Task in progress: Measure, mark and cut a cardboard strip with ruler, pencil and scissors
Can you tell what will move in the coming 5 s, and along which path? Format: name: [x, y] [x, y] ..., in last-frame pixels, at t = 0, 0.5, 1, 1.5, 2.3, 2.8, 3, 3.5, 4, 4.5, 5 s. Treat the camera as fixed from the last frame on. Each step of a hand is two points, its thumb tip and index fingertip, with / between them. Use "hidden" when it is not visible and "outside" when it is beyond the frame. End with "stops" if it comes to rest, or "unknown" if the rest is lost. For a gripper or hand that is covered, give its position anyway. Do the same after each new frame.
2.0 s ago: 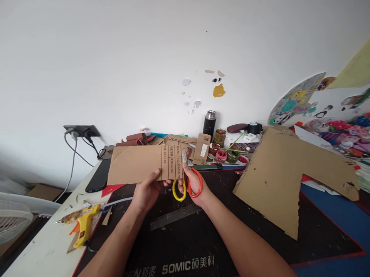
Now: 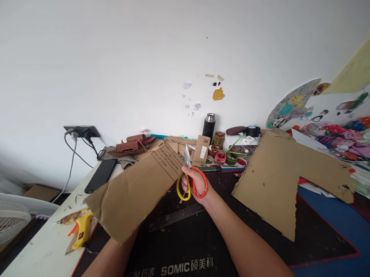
printed cardboard strip: hidden [167, 216] [164, 201] [162, 199] [162, 202] [163, 205] [164, 205] [165, 203] stops
scissors with orange and yellow handles: [190, 178] [191, 176] [186, 179] [183, 184] [182, 184] [182, 184] [183, 184] [183, 183] [183, 183] [183, 183] [186, 181]
right hand: [182, 165]/[187, 180] [180, 168]/[182, 173] [181, 168]/[176, 182] [172, 176]/[176, 187] [171, 176]/[171, 188] [171, 175]/[173, 187] [171, 175]/[172, 187] [171, 174]/[176, 187] [173, 173]/[176, 187] [173, 172]/[175, 187] [177, 168]/[178, 183]

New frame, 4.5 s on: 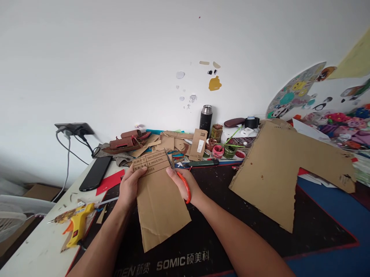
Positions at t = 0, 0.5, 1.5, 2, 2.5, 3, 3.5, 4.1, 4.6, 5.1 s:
printed cardboard strip: [160, 199] [161, 198] [158, 210] [167, 208] [166, 209] [165, 215] [165, 215] [158, 203] [155, 192] [133, 170]
scissors with orange and yellow handles: [179, 178] [181, 176] [184, 172] [186, 173] [188, 174] [189, 172] [189, 171] [182, 180] [180, 179] [182, 176]
left hand: [147, 166]/[146, 158] [148, 165]/[146, 156] [152, 170]/[155, 162] [156, 170]/[156, 160] [156, 171]/[157, 161] [161, 175]/[163, 164] [161, 174]/[162, 165] [149, 166]/[150, 159] [141, 163]/[141, 157] [115, 158]/[114, 156]
right hand: [167, 167]/[170, 183] [171, 163]/[173, 179] [175, 160]/[169, 171] [175, 161]/[166, 162] [176, 160]/[164, 162] [182, 153]/[167, 160] [181, 154]/[169, 157] [171, 165]/[162, 170] [168, 170]/[162, 177] [169, 165]/[170, 170]

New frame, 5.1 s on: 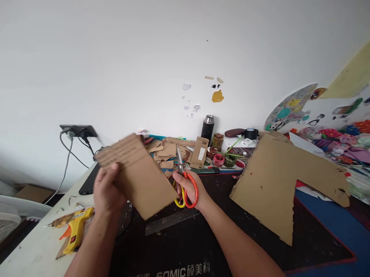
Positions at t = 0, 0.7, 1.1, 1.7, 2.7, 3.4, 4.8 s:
printed cardboard strip: [138, 175] [172, 172] [164, 177] [144, 167] [144, 173] [142, 174] [142, 174]
scissors with orange and yellow handles: [185, 183] [194, 175] [187, 179] [181, 184] [177, 191] stops
left hand: [122, 162]/[120, 161] [160, 179]/[160, 167] [157, 170]/[154, 161] [138, 164]/[132, 156] [140, 168]/[132, 156] [137, 168]/[129, 157] [140, 170]/[128, 158]
right hand: [173, 172]/[172, 176] [182, 165]/[177, 169] [174, 170]/[178, 178] [174, 172]/[166, 181] [162, 183]/[168, 192] [160, 187]/[166, 193] [162, 184]/[172, 195]

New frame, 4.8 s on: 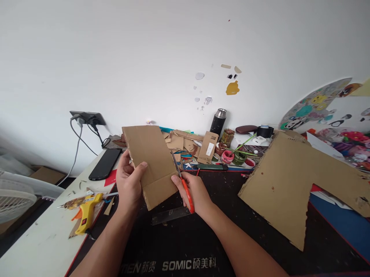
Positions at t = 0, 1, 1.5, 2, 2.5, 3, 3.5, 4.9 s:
printed cardboard strip: [151, 165] [149, 166] [151, 167] [154, 167] [154, 167] [149, 164] [152, 165] [159, 151]
scissors with orange and yellow handles: [184, 185] [184, 186] [184, 187] [184, 187] [184, 185] [185, 182] [186, 182] [189, 178]
left hand: [149, 161]/[137, 148] [142, 159]/[135, 148] [148, 160]/[137, 147] [150, 160]/[140, 149] [152, 162]/[140, 150] [145, 160]/[134, 149] [146, 160]/[137, 148] [149, 160]/[146, 154]
right hand: [170, 176]/[179, 188] [170, 178]/[172, 182] [168, 179]/[173, 184] [169, 179]/[180, 189] [170, 178]/[182, 188] [170, 178]/[173, 179] [172, 174]/[175, 178] [179, 168]/[180, 172]

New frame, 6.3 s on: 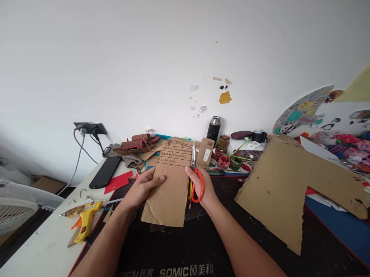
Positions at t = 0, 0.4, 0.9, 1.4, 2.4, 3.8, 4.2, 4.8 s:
printed cardboard strip: [169, 185] [171, 187] [158, 189] [138, 179] [149, 180] [174, 196] [171, 189] [168, 188]
scissors with orange and yellow handles: [195, 176] [197, 176] [188, 182] [171, 191] [157, 173] stops
red pencil: [190, 204] [190, 204] [190, 204] [190, 204] [189, 193] [194, 217] [194, 220] [199, 216]
left hand: [167, 176]/[170, 170] [167, 176]/[170, 172] [149, 165]/[152, 161] [129, 160]/[138, 157] [141, 162]/[146, 157] [174, 173]/[174, 169] [168, 168]/[169, 165] [164, 167]/[165, 165]
right hand: [185, 166]/[186, 173] [188, 164]/[191, 174] [177, 173]/[179, 179] [154, 191]/[163, 192] [197, 191]/[191, 189] [198, 217]/[199, 219] [200, 222]/[201, 222] [202, 228]/[203, 225]

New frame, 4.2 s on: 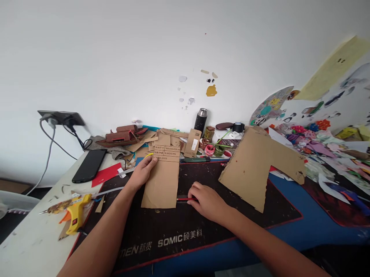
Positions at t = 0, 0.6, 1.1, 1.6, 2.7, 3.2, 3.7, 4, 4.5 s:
printed cardboard strip: [162, 177] [159, 176] [159, 189] [164, 203] [147, 209] [149, 204] [149, 199] [150, 203] [150, 205]
metal ruler: [183, 198] [185, 199] [204, 170] [192, 182] [186, 182] [185, 178] [185, 175] stops
red pencil: [186, 199] [190, 195] [214, 171] [204, 182] [197, 180] [198, 180] [196, 171] [200, 169] [203, 165]
left hand: [159, 158]/[159, 155] [155, 157]/[156, 156] [165, 166]/[164, 170] [176, 212]/[174, 178] [180, 199]/[179, 187] [180, 214]/[183, 182] [178, 197]/[179, 181] [180, 205]/[182, 185] [185, 206]/[181, 189]
right hand: [190, 202]/[191, 201] [192, 206]/[193, 203] [203, 176]/[208, 178] [196, 193]/[192, 180] [192, 195]/[193, 186] [193, 190]/[191, 183] [193, 181]/[193, 174] [194, 178]/[196, 170] [198, 166]/[201, 175]

